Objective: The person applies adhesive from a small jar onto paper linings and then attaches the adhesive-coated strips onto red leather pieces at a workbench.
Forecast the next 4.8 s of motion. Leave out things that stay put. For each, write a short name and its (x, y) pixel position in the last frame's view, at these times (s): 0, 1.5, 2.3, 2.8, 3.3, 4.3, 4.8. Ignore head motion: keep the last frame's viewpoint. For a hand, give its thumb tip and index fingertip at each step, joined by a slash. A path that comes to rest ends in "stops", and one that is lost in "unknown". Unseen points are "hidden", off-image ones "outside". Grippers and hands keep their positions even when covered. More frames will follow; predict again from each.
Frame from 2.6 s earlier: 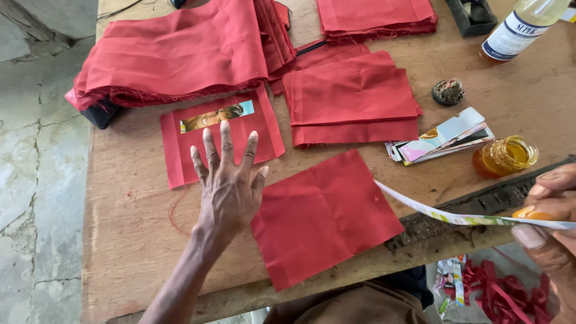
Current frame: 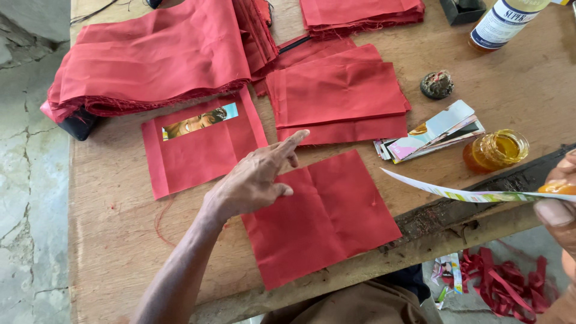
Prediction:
white and green printed paper strip: hidden (312, 202) (304, 186) stops
red rectangular fabric piece: (320, 218) (306, 206) stops
left hand: (291, 194)/(305, 127) (264, 215)/(260, 220) (265, 198)/(258, 202) (264, 200)/(244, 186) (263, 201)/(230, 179) (269, 195)/(225, 170) (304, 212)/(295, 170)

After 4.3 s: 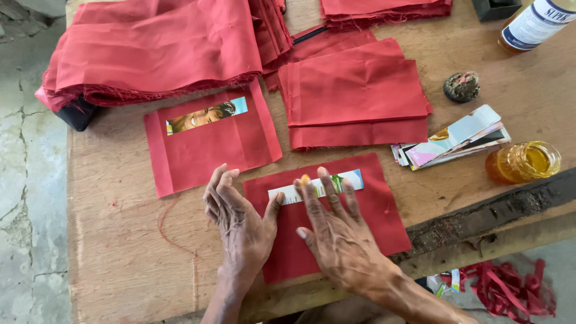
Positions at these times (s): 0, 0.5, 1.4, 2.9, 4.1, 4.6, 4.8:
white and green printed paper strip: (316, 187) (317, 187) (317, 187) hidden (340, 200) (387, 199) (409, 189)
red rectangular fabric piece: (326, 216) (326, 216) (326, 216) (332, 270) (331, 211) (422, 208) (442, 198)
left hand: (281, 196)/(235, 170) (317, 216)/(311, 172) (284, 228)/(260, 193) (301, 246)/(258, 204) (256, 238)/(181, 170) (357, 219)/(325, 126) (340, 215)/(314, 137)
right hand: (303, 229)/(311, 180) (374, 207)/(383, 159) (334, 214)/(343, 169) (333, 244)/(299, 161) (410, 176)/(432, 120) (440, 213)/(517, 135) (486, 171)/(551, 103)

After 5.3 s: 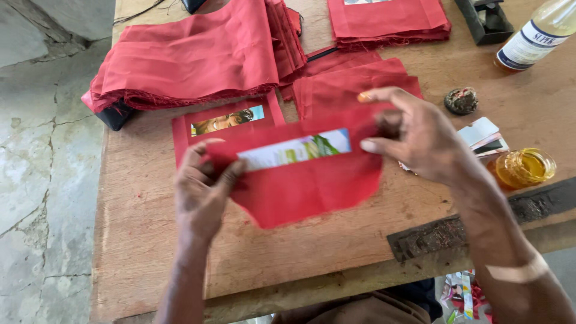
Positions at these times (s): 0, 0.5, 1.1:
white and green printed paper strip: (293, 150) (229, 119) (226, 119)
red rectangular fabric piece: (295, 169) (234, 139) (235, 140)
left hand: (241, 164)/(224, 142) (194, 122)/(163, 106) (190, 124)/(189, 114)
right hand: (364, 146)/(367, 102) (280, 104)/(295, 66) (449, 169)/(457, 111)

